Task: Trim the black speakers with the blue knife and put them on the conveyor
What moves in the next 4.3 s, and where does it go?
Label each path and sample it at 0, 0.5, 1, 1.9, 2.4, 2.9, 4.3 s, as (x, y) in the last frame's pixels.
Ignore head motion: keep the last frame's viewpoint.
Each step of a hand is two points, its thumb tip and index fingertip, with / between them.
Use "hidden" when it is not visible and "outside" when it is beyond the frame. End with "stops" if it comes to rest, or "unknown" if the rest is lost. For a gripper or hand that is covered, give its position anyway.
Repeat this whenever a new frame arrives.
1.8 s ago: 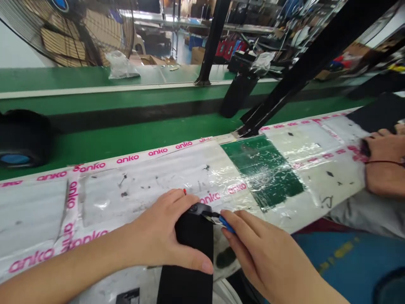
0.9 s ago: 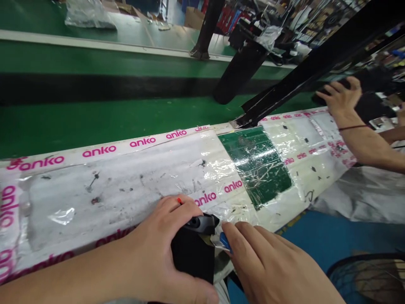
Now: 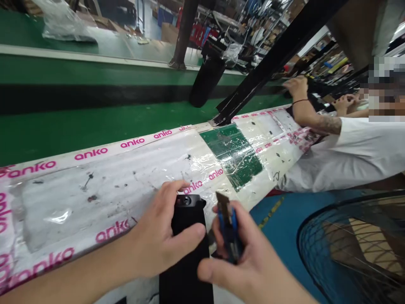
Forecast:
blue utility knife: (228, 228) (246, 244) (220, 239) (198, 242) (198, 241) (199, 241) (228, 231)
black fabric speaker: hidden hidden hidden (190, 225) (191, 227) (190, 226) (221, 234)
left hand: (198, 223)/(189, 186) (213, 238)/(199, 204) (191, 269)/(174, 226) (191, 268)/(174, 224) (186, 271)/(175, 224) (187, 265)/(174, 225) (171, 269)/(181, 217)
right hand: (201, 257)/(216, 227) (239, 240)/(230, 222) (217, 247)/(204, 227) (216, 251)/(194, 232) (216, 247)/(196, 227) (222, 252)/(199, 233) (212, 220)/(214, 211)

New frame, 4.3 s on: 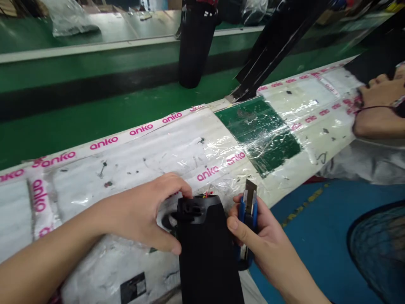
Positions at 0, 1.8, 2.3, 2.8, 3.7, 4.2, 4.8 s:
blue utility knife: (247, 221) hidden hidden (248, 217) (233, 229) (229, 228) (229, 230)
black fabric speaker: (196, 46) outside (227, 44) (194, 233) (196, 247) (195, 242) (195, 240)
left hand: (179, 256)/(189, 205) (169, 34)/(162, 15) (180, 65)/(155, 31) (225, 237)/(190, 192) (208, 257)/(191, 217) (209, 257)/(193, 219) (211, 260)/(194, 220)

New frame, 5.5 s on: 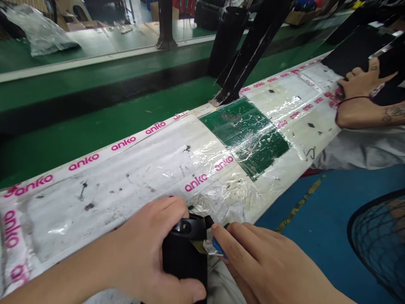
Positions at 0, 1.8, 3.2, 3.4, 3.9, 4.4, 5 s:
blue utility knife: (217, 246) hidden (218, 254) (218, 252) hidden hidden (216, 242)
black fabric speaker: (185, 259) (184, 269) (180, 287) (180, 281) (179, 278) (181, 278) (184, 296)
left hand: (198, 286)/(178, 240) (198, 269)/(175, 242) outside/(176, 238) outside/(175, 240) outside/(176, 241) outside/(178, 243) (198, 288)/(174, 247)

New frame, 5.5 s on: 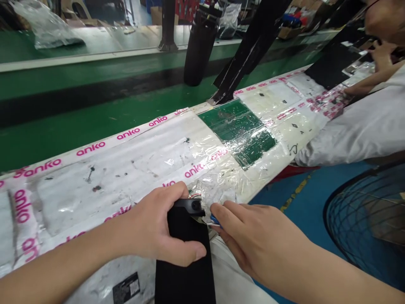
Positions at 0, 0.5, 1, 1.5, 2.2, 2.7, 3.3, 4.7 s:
black fabric speaker: (186, 252) (185, 247) (184, 244) (183, 242) (183, 242) (182, 241) (188, 246) (188, 256)
left hand: (199, 250)/(178, 214) (199, 251)/(178, 214) (202, 251)/(179, 213) (201, 252)/(179, 214) (199, 252)/(179, 215) (200, 252)/(177, 215) (202, 243)/(181, 219) (223, 250)/(188, 206)
right hand: (223, 221)/(213, 221) (229, 224)/(212, 220) (236, 231)/(214, 226) (236, 230)/(213, 225) (240, 231)/(215, 227) (249, 243)/(219, 229) (225, 218)/(216, 223) unknown

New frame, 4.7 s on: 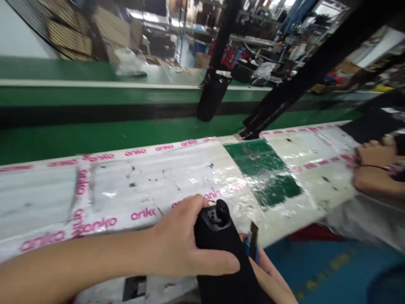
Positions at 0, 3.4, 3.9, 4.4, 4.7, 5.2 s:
blue utility knife: hidden (234, 253) (216, 252) (221, 263) (219, 259) (216, 256)
black fabric speaker: (223, 253) (99, 129) stops
black fabric speaker: (212, 95) (189, 249) (186, 243) (187, 251) stops
left hand: (244, 270)/(212, 222) (185, 289)/(187, 228) (196, 286)/(186, 229) (193, 290)/(186, 232) (194, 290)/(186, 233) (195, 286)/(186, 232)

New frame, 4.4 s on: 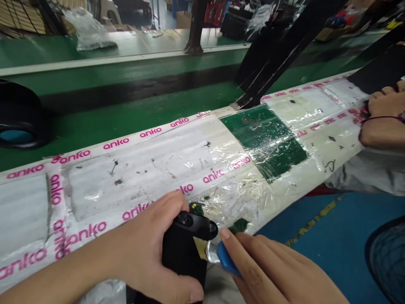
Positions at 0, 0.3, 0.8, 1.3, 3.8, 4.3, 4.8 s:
blue utility knife: (225, 258) (223, 252) (219, 251) (218, 248) hidden hidden hidden
left hand: (196, 296)/(182, 228) (197, 298)/(182, 229) (198, 293)/(182, 229) (195, 297)/(180, 231) (199, 279)/(183, 231) (198, 274)/(185, 231) (200, 277)/(186, 235)

